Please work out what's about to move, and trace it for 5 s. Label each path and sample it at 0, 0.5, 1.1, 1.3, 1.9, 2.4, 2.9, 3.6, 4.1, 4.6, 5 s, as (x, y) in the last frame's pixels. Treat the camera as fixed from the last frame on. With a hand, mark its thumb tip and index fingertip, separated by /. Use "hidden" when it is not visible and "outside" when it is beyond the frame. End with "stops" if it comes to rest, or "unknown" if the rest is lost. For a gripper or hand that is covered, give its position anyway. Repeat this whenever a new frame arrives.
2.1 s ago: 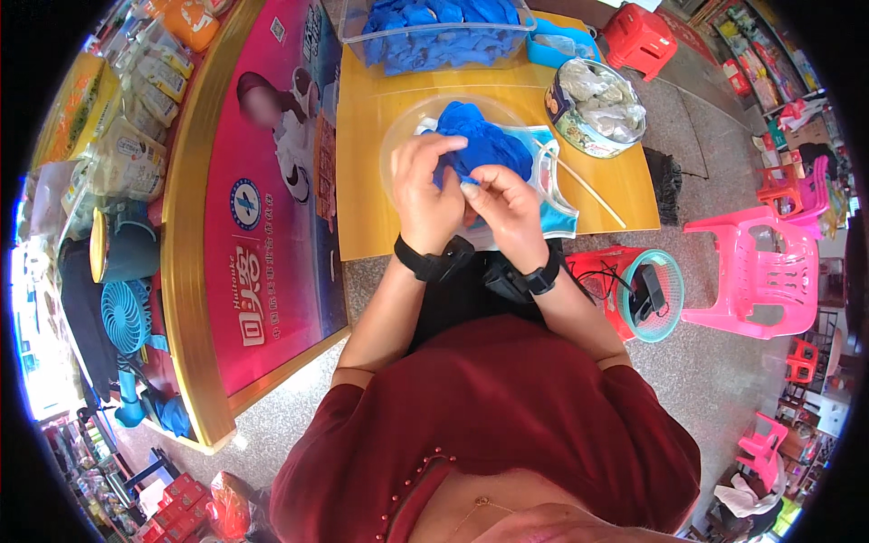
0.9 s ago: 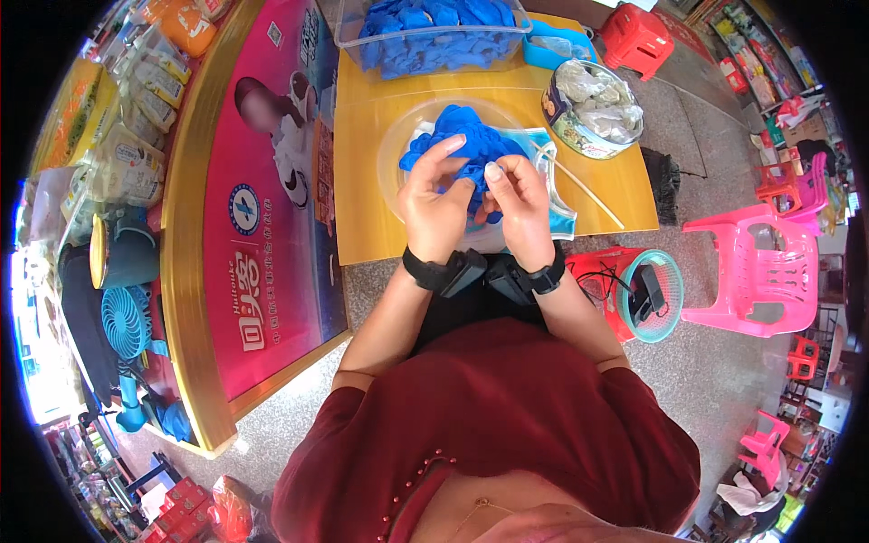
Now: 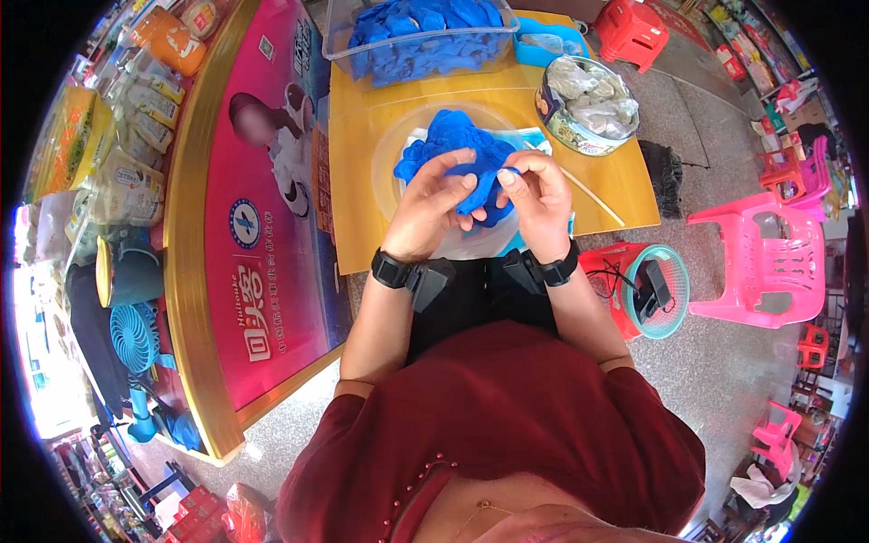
blue fabric piece: (479, 186) (465, 198) (427, 169) (442, 167) (447, 173) (455, 184) (475, 193) (468, 189) (463, 191) stops
wooden stick: (582, 185) (582, 185) (563, 174) (565, 176) (572, 172) (522, 201) (508, 216) (498, 222) (496, 224) (493, 226) (492, 233)
left hand: (469, 181)/(469, 157) (462, 187)/(458, 151) (407, 158)/(424, 155) (418, 156)/(431, 151) (433, 158)/(447, 150) (444, 159)/(458, 155) (481, 176)/(491, 175) (451, 167)/(473, 163) (446, 164)/(460, 162) (436, 160)/(455, 157) (444, 162)/(468, 164)
right hand: (502, 176)/(511, 168) (474, 196)/(479, 188) (583, 170)/(590, 165) (587, 177)/(592, 173) (576, 180)/(585, 178) (543, 213)/(546, 205) (506, 215)/(495, 209) (502, 219)/(484, 223) (499, 217)/(480, 222) (498, 219)/(480, 227) (488, 216)/(471, 220)

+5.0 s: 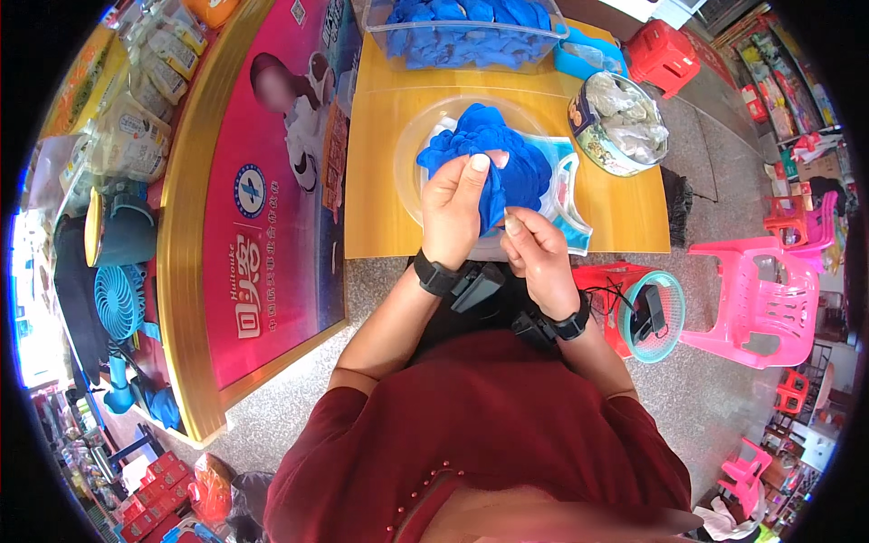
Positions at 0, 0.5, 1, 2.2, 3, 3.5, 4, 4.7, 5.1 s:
blue fabric piece: (490, 193) (465, 182) (485, 197) (499, 191) (495, 197) (475, 178) (475, 156) (502, 154) (509, 174)
wooden stick: (513, 238) (499, 231) (509, 243) (519, 246) (513, 255) (521, 223) (526, 208) (533, 211) (534, 214)
left hand: (479, 157)/(501, 163) (439, 148)/(466, 152) (468, 165)/(472, 172) (486, 168)/(487, 153) (484, 164)/(486, 149) (469, 157)/(481, 142) (447, 144)/(483, 131) (483, 157)/(487, 168) (509, 179)/(501, 190)
right hand: (512, 219)/(493, 221) (505, 228)/(484, 234) (511, 229)/(493, 225) (522, 219)/(504, 221) (521, 219)/(501, 222) (524, 215)/(510, 227) (524, 212)/(519, 204) (537, 205)/(525, 199) (534, 203)/(524, 197)

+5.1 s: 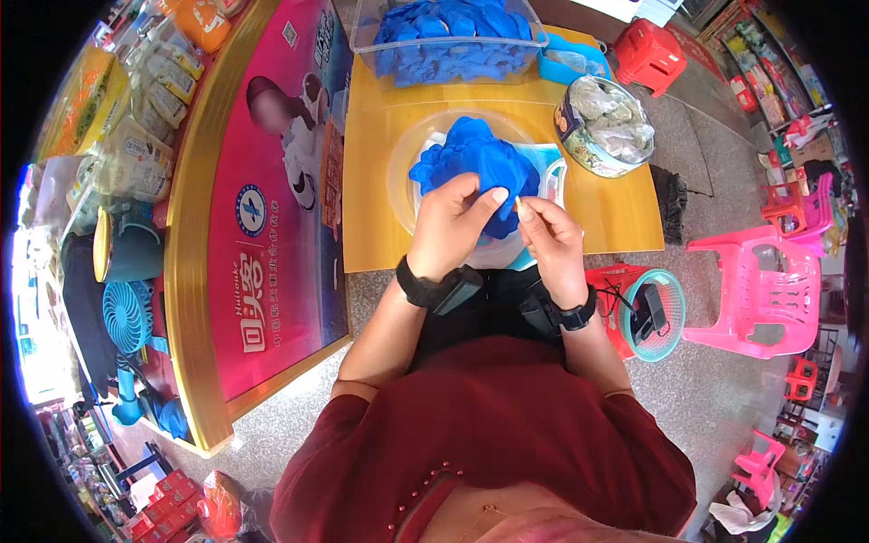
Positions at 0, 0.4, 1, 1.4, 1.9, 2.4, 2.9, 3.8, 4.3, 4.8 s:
blue fabric piece: (497, 183) (481, 195) (469, 192) (469, 196) (472, 204) (470, 202) (464, 203) (451, 184) (442, 178) (476, 171)
wooden stick: (524, 220) (510, 225) (507, 230) (506, 226) (501, 236) (504, 234) (495, 244) (510, 205) (493, 224) (504, 229)
left hand: (498, 188)/(491, 199) (469, 168)/(486, 177) (459, 167)/(468, 164) (449, 165)/(464, 164) (466, 170)/(464, 156) (459, 167)/(463, 158) (473, 172)/(472, 181) (450, 168)/(457, 153) (412, 151)/(431, 143) (469, 170)/(468, 145)
right hand: (524, 209)/(514, 204) (503, 219)/(496, 214) (504, 224)/(493, 224) (508, 218)/(492, 219) (499, 223)/(484, 224) (507, 219)/(488, 224) (492, 232)/(477, 238) (521, 214)/(503, 220) (502, 227)/(489, 233) (504, 221)/(490, 224)

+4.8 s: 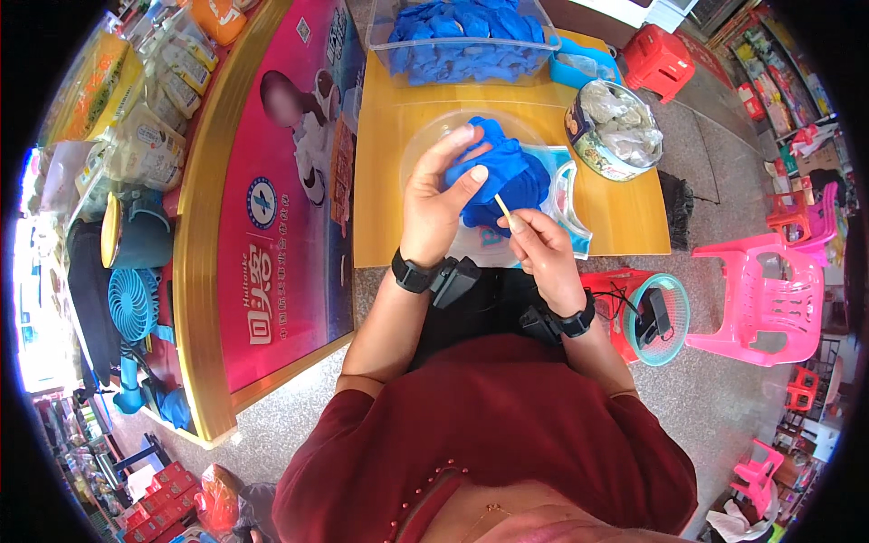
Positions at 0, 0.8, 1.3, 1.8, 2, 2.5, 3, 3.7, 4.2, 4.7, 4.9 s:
blue fabric piece: (489, 170) (497, 201) (483, 192) (478, 198) (486, 209) (498, 212) (497, 207) (497, 219) (498, 220) (488, 209) (497, 220)
wooden stick: (515, 228) (520, 233) (506, 236) (508, 235) (512, 242) (514, 252) (517, 262) (516, 267) (516, 271) (520, 223) (525, 219)
left hand: (482, 168)/(482, 144) (493, 172)/(513, 182) (476, 161)/(500, 165) (471, 166)/(469, 162) (476, 167)/(480, 158) (488, 174)/(490, 167) (486, 172)/(488, 161) (489, 181)/(491, 173) (488, 179)/(493, 172) (486, 170)/(488, 164) (508, 188)/(507, 187)
right hand: (515, 220)/(501, 223) (514, 222)/(508, 214) (509, 221)/(492, 232) (506, 226)/(501, 220) (507, 230)/(504, 221) (515, 223)/(511, 216) (515, 221)/(497, 222) (509, 233)/(506, 223) (518, 232)/(501, 227) (513, 221)/(511, 210) (526, 218)/(523, 206)

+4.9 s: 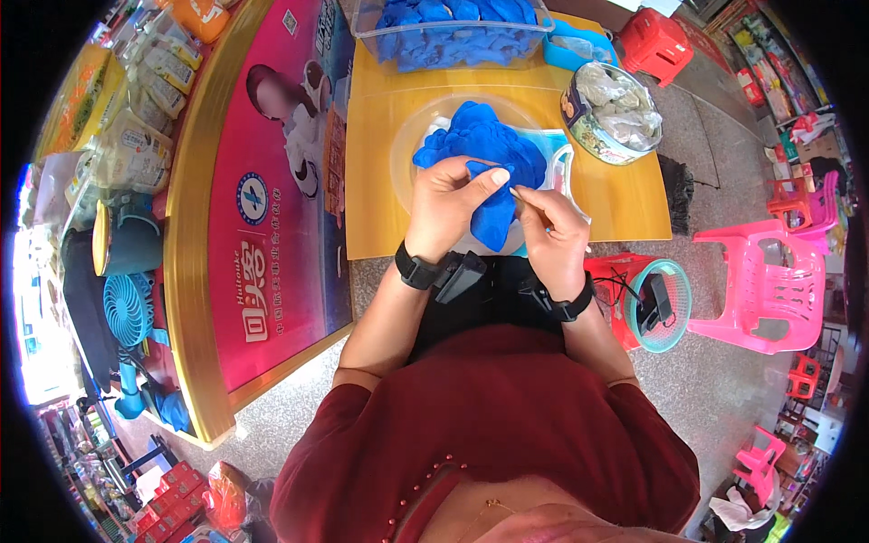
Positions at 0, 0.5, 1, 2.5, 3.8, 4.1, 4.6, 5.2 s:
blue fabric piece: (492, 208) (468, 188) (471, 188) (501, 163) (510, 207) (513, 218) (516, 213) (506, 200)
wooden stick: (521, 205) (512, 208) (568, 168) (576, 177) stops
left hand: (502, 174)/(502, 173) (461, 148)/(465, 146) (461, 147)/(474, 153) (499, 173)/(493, 181) (506, 178)/(508, 193) (513, 192)/(514, 199) (517, 191)/(512, 199) (496, 170)/(502, 187)
right hand: (522, 204)/(519, 192) (507, 211)/(502, 206) (572, 163)/(577, 139) (528, 166)/(521, 183) (539, 172)/(532, 172) (524, 184)/(520, 178) (549, 163)/(528, 167) (542, 176)/(540, 165)

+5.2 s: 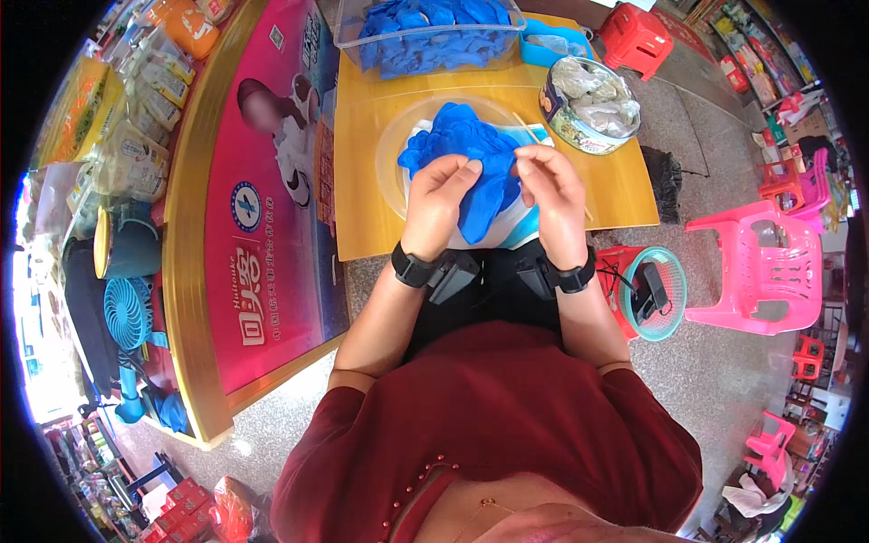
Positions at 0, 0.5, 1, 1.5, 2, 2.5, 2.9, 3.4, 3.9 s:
blue fabric piece: (487, 193) (488, 174) (485, 173) (493, 177) (478, 174) (446, 170) (448, 161) (452, 161) (457, 172)
left hand: (475, 164)/(482, 180) (446, 142)/(463, 131) (470, 154)/(480, 167) (499, 180)/(486, 163) (462, 170)/(458, 169) (427, 161)/(425, 151) (437, 161)/(433, 156) (443, 159)/(441, 155) (449, 161)/(441, 156)
right hand: (520, 166)/(518, 157) (501, 178)/(505, 173) (511, 172)/(498, 175) (500, 176)/(498, 182) (501, 171)/(498, 173) (616, 92)/(614, 87) (627, 86)/(629, 88) (593, 120)/(604, 117) (586, 118)/(578, 104)

